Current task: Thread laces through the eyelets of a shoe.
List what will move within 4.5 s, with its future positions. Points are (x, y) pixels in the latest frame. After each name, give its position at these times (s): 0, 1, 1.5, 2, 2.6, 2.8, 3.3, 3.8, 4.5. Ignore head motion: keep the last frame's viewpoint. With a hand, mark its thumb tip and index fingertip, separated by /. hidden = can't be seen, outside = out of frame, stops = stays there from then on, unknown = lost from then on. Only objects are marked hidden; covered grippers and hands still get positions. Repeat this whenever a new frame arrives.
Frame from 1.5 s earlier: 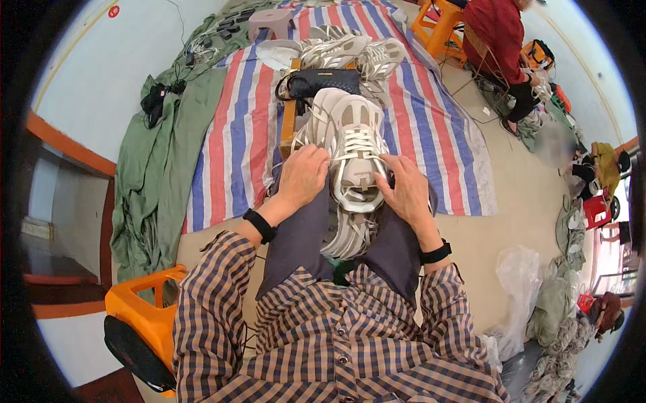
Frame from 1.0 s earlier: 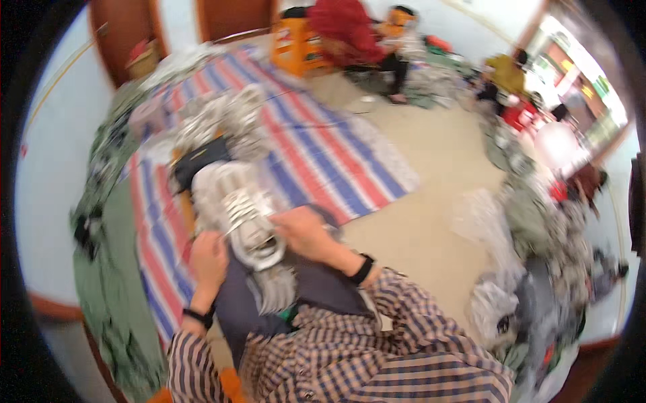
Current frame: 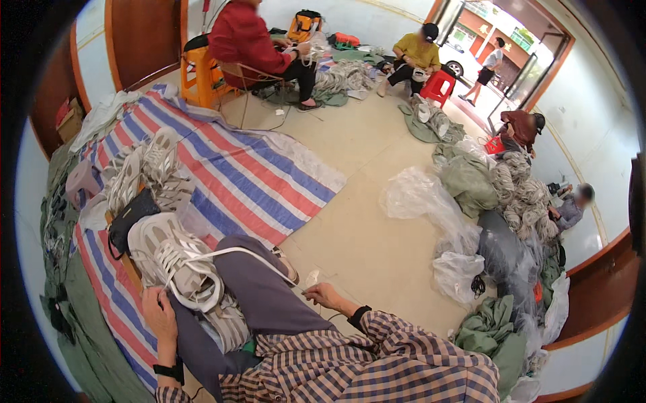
beige and white sneaker: (181, 265) (181, 265) (181, 265) (175, 262) (175, 257) (183, 252) (167, 254) (175, 256) (177, 256)
white shoelace: (184, 261) (180, 258) (180, 259) (176, 261) (172, 254) (180, 251) (166, 256) (176, 260) (177, 259)
left hand: (160, 294)/(160, 294) (167, 288)/(166, 288) (168, 289)/(167, 289) (169, 289)/(167, 289) (193, 272)/(183, 262) (191, 274)/(190, 262) (179, 261)/(188, 264) (224, 328)/(223, 327) (209, 321)/(214, 327)
right hand: (308, 296)/(303, 293) (257, 230)/(255, 233) (194, 244)/(190, 238) (201, 269)/(184, 254) (199, 256)/(186, 239) (203, 263)/(190, 246) (192, 266)/(179, 248) (191, 271)/(183, 255) (192, 270)/(189, 258)

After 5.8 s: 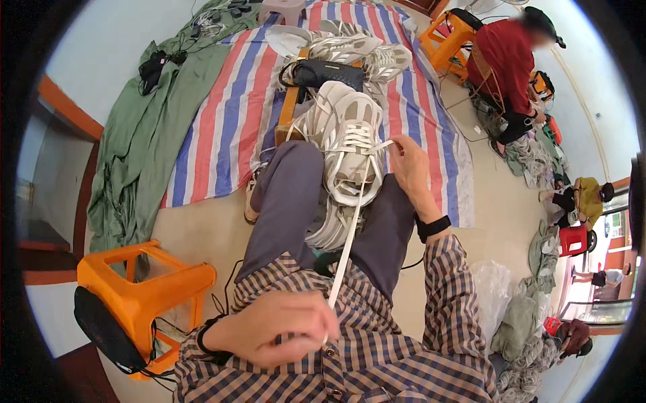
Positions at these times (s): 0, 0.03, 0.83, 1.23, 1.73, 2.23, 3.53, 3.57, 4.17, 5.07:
white shoelace: (359, 149) (359, 150) (358, 147) (361, 141) (360, 143) (339, 139) (329, 139) (329, 140) (334, 141) (354, 144)
left hand: (312, 344)/(310, 346) (306, 335)/(304, 338) (315, 211)/(320, 212) (341, 156)/(343, 142) (336, 142)/(342, 136) (273, 133)/(276, 130) (304, 151)/(301, 143) (307, 150)/(304, 143) (345, 144)/(338, 133) (320, 151)/(317, 152)
right hand: (394, 145)/(393, 141) (393, 146)/(393, 142) (376, 176)/(380, 156) (373, 180)/(380, 159) (363, 177)/(372, 155) (358, 177)/(368, 155) (358, 177)/(368, 156) (358, 178)/(368, 156) (359, 177)/(370, 155) (374, 176)/(379, 157)

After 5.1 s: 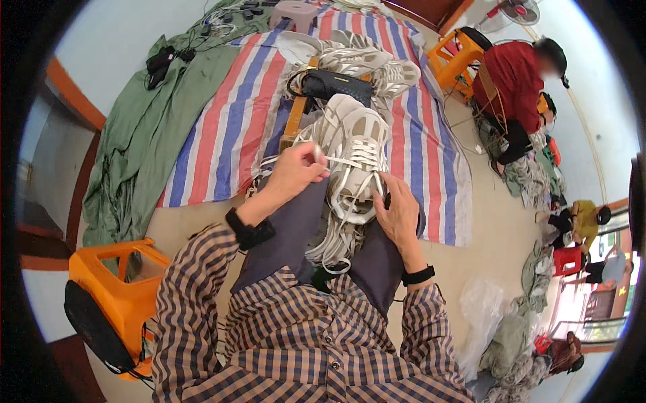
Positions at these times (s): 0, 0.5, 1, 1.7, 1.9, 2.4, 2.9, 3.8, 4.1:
left hand: (326, 164)/(324, 165) (347, 154)/(342, 154) (349, 152)/(340, 153) (351, 175)/(343, 163) (343, 171)/(340, 163) (343, 166)/(340, 160) (342, 170)/(340, 152) (347, 156)/(345, 154) (348, 158)/(347, 152)

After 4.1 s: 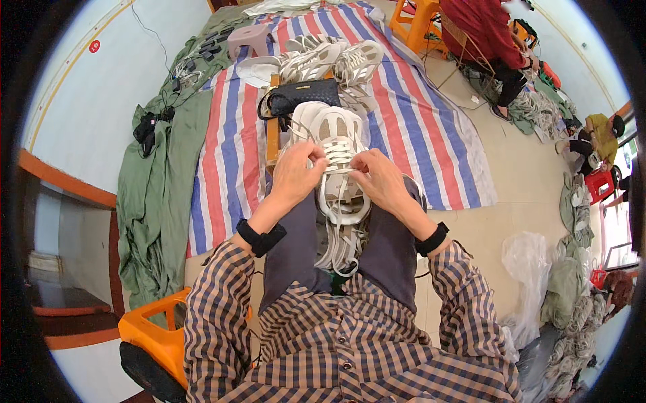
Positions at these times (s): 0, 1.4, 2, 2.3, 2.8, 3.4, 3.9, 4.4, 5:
white shoelace: (338, 160) (349, 163) (343, 166) (342, 166) (375, 186) (363, 179) (346, 175) (345, 157) (338, 165)
left hand: (323, 164)/(320, 159) (335, 186)/(328, 160) (328, 185)/(325, 160) (325, 183)/(321, 160) (331, 182)/(324, 166) (337, 178)/(332, 169) (330, 169)/(331, 164) (212, 132)/(220, 124) (138, 160)/(139, 152)
right hand: (354, 173)/(356, 166) (450, 228)/(450, 223) (395, 202)/(389, 186) (422, 231)/(419, 213) (435, 248)/(430, 230) (440, 250)/(434, 236) (456, 248)/(450, 235) (528, 212)/(526, 196) (464, 158)/(455, 152)

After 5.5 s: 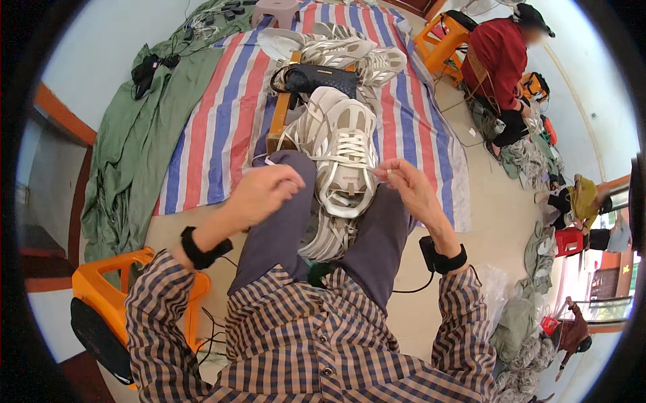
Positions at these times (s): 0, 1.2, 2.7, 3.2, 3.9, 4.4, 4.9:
beige and white sneaker: (348, 157) (348, 157) (348, 158) (352, 155) (337, 148) (346, 151) (343, 142)
white shoelace: (349, 155) (347, 154) (349, 153) (353, 150) (337, 148) (347, 148) (344, 144)
left hand: (290, 183)/(295, 183) (306, 169)/(308, 166) (333, 176)/(322, 171) (327, 168)/(323, 156) (318, 181)/(322, 178) (342, 176)/(345, 165) (344, 162)/(344, 172)
right hand: (390, 171)/(383, 172) (372, 167)/(372, 161) (364, 186)/(371, 164) (376, 179)/(375, 161) (346, 179)/(348, 157) (359, 184)/(361, 163) (355, 179)/(359, 159)

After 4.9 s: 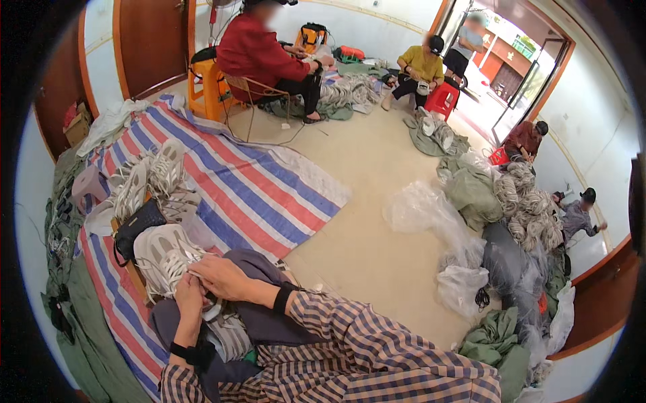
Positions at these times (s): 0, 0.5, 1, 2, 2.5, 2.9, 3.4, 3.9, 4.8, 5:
white shoelace: (177, 266) (184, 267) (181, 273) (179, 273) (179, 277) (191, 265) (186, 272) stops
left hand: (193, 274)/(200, 280) (263, 351)/(262, 355) (176, 290)/(172, 284) (174, 290)/(168, 280) (174, 287)/(169, 280) (188, 282)/(182, 273) (187, 290)/(185, 283) (186, 289)/(176, 283) stops
right hand: (204, 281)/(190, 267) (212, 274)/(196, 261) (209, 281)/(196, 268) (221, 326)/(210, 320) (301, 244)/(292, 241) (379, 205)/(369, 195) (261, 270)/(251, 258) (238, 283)/(232, 279) (229, 286)/(221, 282) (229, 286)/(221, 282)

